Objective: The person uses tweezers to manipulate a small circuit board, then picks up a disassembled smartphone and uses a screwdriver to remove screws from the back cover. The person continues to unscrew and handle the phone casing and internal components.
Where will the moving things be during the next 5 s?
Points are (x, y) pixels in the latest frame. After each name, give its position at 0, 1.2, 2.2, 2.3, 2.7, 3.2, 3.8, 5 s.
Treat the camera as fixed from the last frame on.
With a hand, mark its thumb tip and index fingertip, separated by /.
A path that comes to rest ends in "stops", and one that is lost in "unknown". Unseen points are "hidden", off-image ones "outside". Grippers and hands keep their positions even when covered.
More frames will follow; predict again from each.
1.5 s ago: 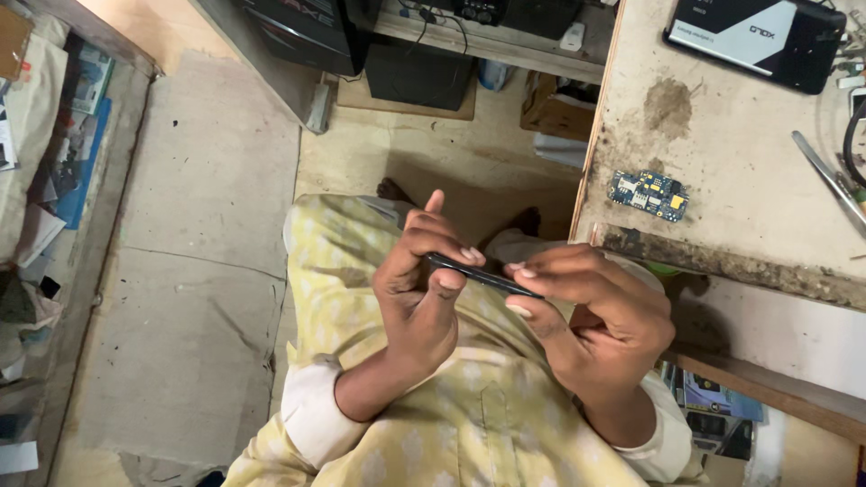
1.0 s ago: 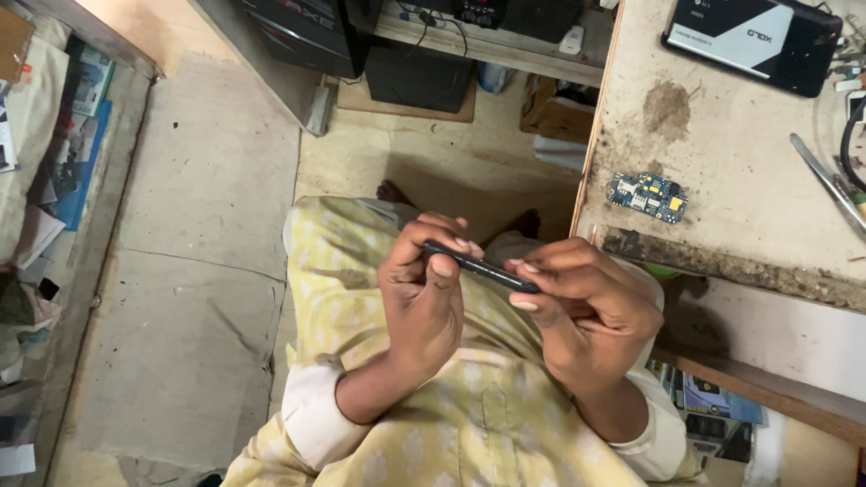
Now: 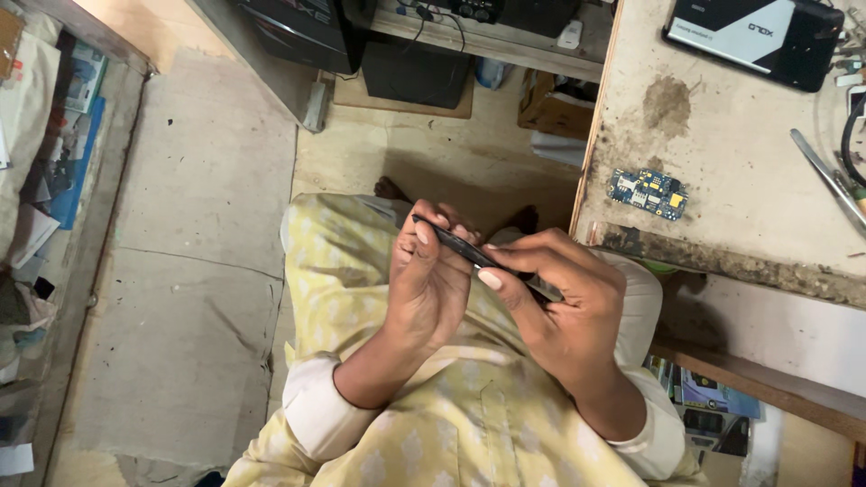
black smartphone with exposed back and barcode label: (470, 253) (451, 240) (482, 297) (481, 296) (483, 296) (492, 290) (486, 288) (477, 256)
green and yellow screwdriver: hidden outside outside outside outside (758, 318) (533, 287) (545, 282)
left hand: (417, 228)/(434, 221) (369, 187)/(404, 186) (440, 235)/(479, 205) (441, 235)/(480, 206) (470, 246)/(489, 207) (495, 248)/(510, 218) (495, 249)/(506, 219) (487, 259)/(495, 216)
right hand: (487, 272)/(497, 252) (510, 294)/(524, 281) outside outside outside (730, 335)/(758, 316) (548, 305)/(553, 286) (549, 284)/(560, 276)

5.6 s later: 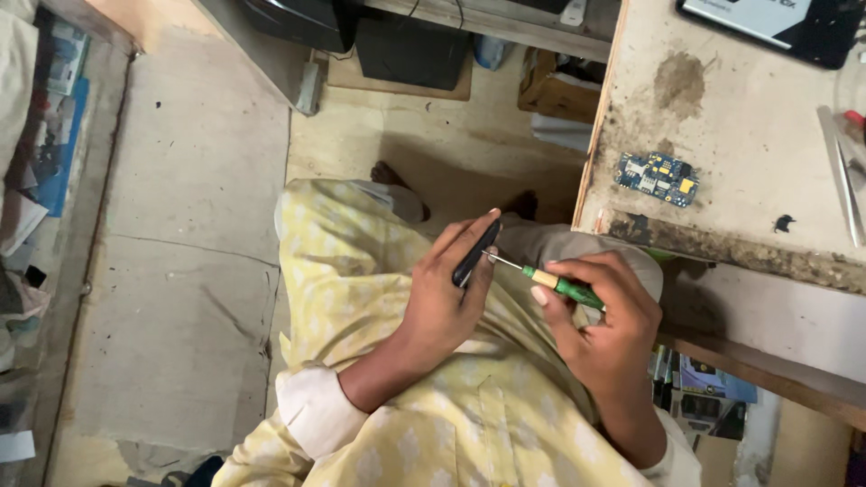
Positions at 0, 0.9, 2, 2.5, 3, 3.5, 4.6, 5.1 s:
black smartphone with exposed back and barcode label: (476, 253) (475, 253) (483, 269) (458, 279) (455, 273) (461, 269) (501, 335) (462, 310)
green and yellow screwdriver: (545, 279) (542, 284) (626, 288) (807, 221) outside (616, 295) (692, 210) (781, 77)
black and white XOLO back cover: (767, 23) (767, 23) (767, 23) (767, 23) (767, 23) (767, 23) (767, 23) outside
left hand: (488, 254)/(494, 211) (485, 259)/(494, 213) (490, 250)/(498, 217) (434, 226)/(461, 200) (405, 210)/(441, 182) (396, 218)/(430, 173) (502, 257)/(586, 280) (425, 229)/(524, 222)
right hand: (545, 279)/(558, 268) (542, 281)/(552, 271) (631, 296)/(638, 263) (769, 215)/(799, 208) outside (589, 284)/(585, 261) (660, 202)/(650, 187) (790, 83)/(791, 64)

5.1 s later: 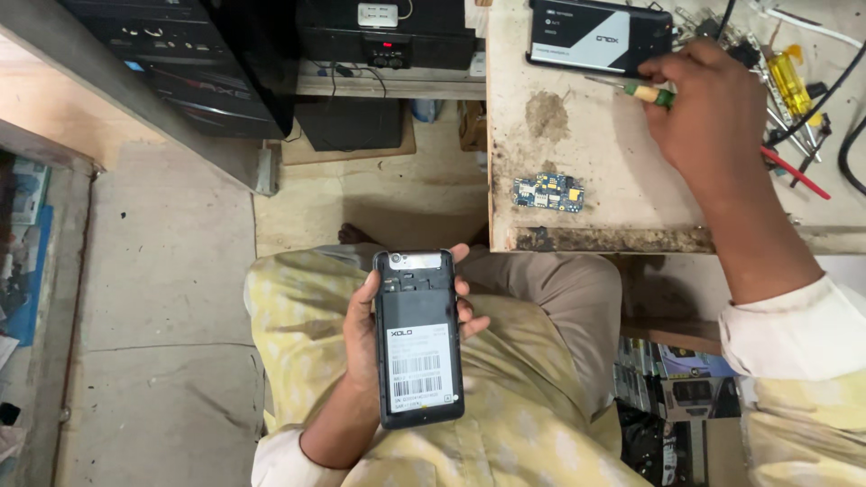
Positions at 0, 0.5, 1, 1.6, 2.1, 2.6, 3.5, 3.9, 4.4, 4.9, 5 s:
black smartphone with exposed back and barcode label: (418, 338) (418, 339) (418, 334) (421, 331) (417, 337) (406, 345) (416, 341) (422, 337) (407, 319) (430, 287) (440, 276)
green and yellow screwdriver: (645, 93) (656, 126) (673, 100) (805, 71) (797, 4) (741, 27) (652, 65) (583, 198) (644, 162) (703, 30) (703, 25)
small blue circuit board: (548, 192) (548, 192) (548, 192) (548, 192) (548, 192) (548, 192) (548, 192) (544, 192) (606, 162) (675, 60) (671, 60)
black and white XOLO back cover: (599, 38) (591, 73) stops
left hand: (370, 271)/(461, 249) (368, 272)/(458, 249) (365, 268)/(452, 244) (370, 264)/(457, 242) (366, 269)/(453, 246) (351, 276)/(440, 250) (364, 271)/(451, 250) (366, 269)/(451, 242) (355, 255)/(418, 223) (401, 237)/(413, 229) (417, 223)/(427, 217)
right hand: (654, 96)/(649, 82) (635, 134)/(640, 118) (651, 110)/(665, 92) (766, 86)/(759, 101) (751, 19)/(755, 19) outside (637, 73)/(617, 50) (553, 207)/(557, 169) (607, 164)/(611, 137) (687, 47)/(705, 20) (691, 39)/(706, 18)

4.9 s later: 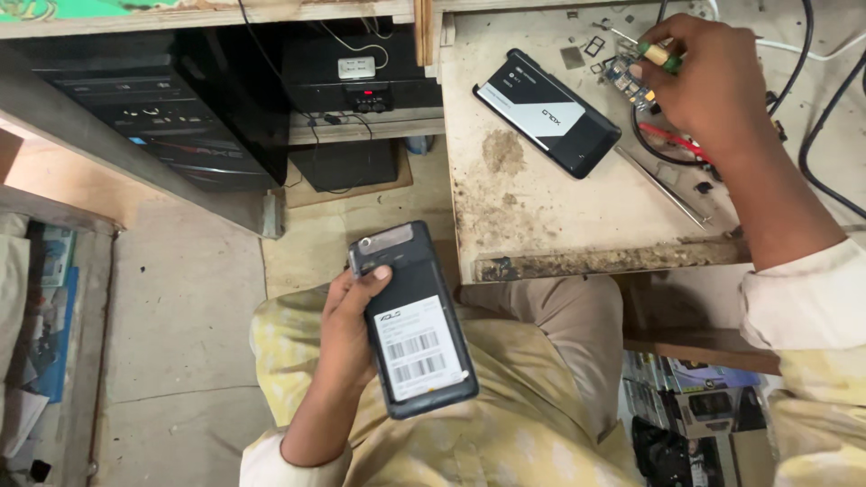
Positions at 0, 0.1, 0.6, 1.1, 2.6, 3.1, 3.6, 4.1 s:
black smartphone with exposed back and barcode label: (413, 319) (421, 308) (480, 202) (487, 212) (532, 213) (535, 213) (543, 220) (543, 220)
green and yellow screwdriver: (655, 54) (652, 50) (559, 95) (560, 92) (565, 74) (582, 124) (581, 118) (568, 129)
small blue circuit board: (632, 84) (628, 84) (627, 60) stops
black and white XOLO back cover: (547, 114) (547, 114) (541, 116) (530, 116) (516, 128) stops
left hand: (380, 274)/(394, 264) (394, 260)/(405, 253) (430, 196)/(446, 178) (431, 193)/(440, 206) (472, 222)/(434, 252) (473, 232)/(448, 262) (498, 152)/(487, 171) (525, 148)/(511, 157)
right hand: (642, 71)/(655, 45) (644, 64)/(654, 44) (537, 111)/(556, 75) (536, 112)/(543, 79) (557, 89)/(559, 78) (570, 156)/(569, 143) (565, 146)/(570, 130) (563, 152)/(564, 131)

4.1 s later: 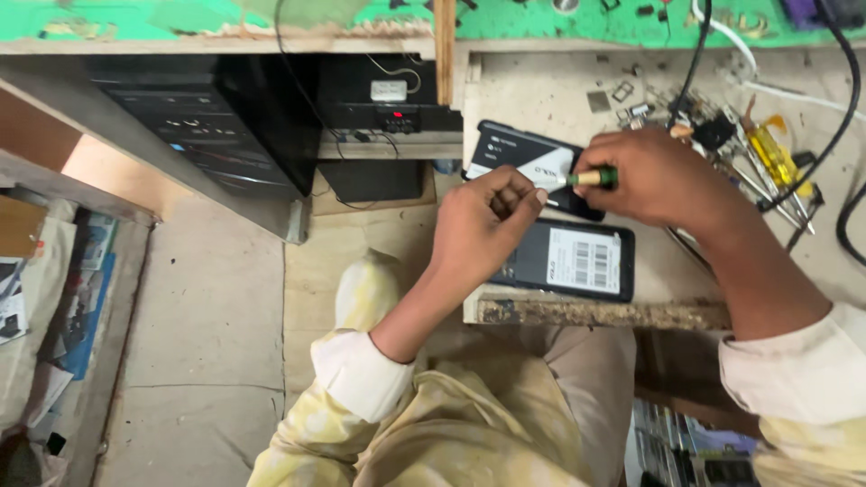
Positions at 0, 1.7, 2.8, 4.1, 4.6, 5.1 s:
green and yellow screwdriver: (589, 177) (637, 252) (614, 284) (610, 233) stops
right hand: (582, 200)/(585, 179) (614, 239)/(622, 229) (583, 269)/(591, 261) (633, 240)/(638, 230) (637, 237)/(639, 234) (629, 247)/(645, 237)

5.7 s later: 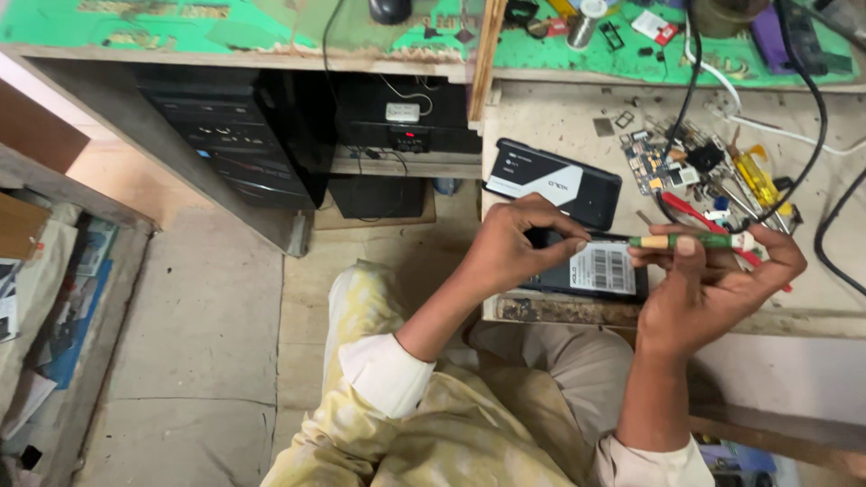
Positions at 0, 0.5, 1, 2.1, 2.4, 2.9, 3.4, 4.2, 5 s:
green and yellow screwdriver: (655, 242) (642, 231) (588, 223) (579, 225) (575, 227) (567, 224) stops
left hand: (579, 246)/(581, 236) (548, 215)/(555, 213) (529, 251)/(475, 184) (527, 255)/(537, 254) (527, 255)/(538, 254) (522, 251)/(533, 246) stops
right hand: (688, 235)/(740, 239) (675, 218)/(730, 212) (602, 209)/(646, 192) (583, 213)/(619, 186) (576, 209)/(597, 186) (562, 231)/(580, 211) (563, 234)/(575, 200) (557, 230)/(575, 206) (561, 230)/(568, 206)

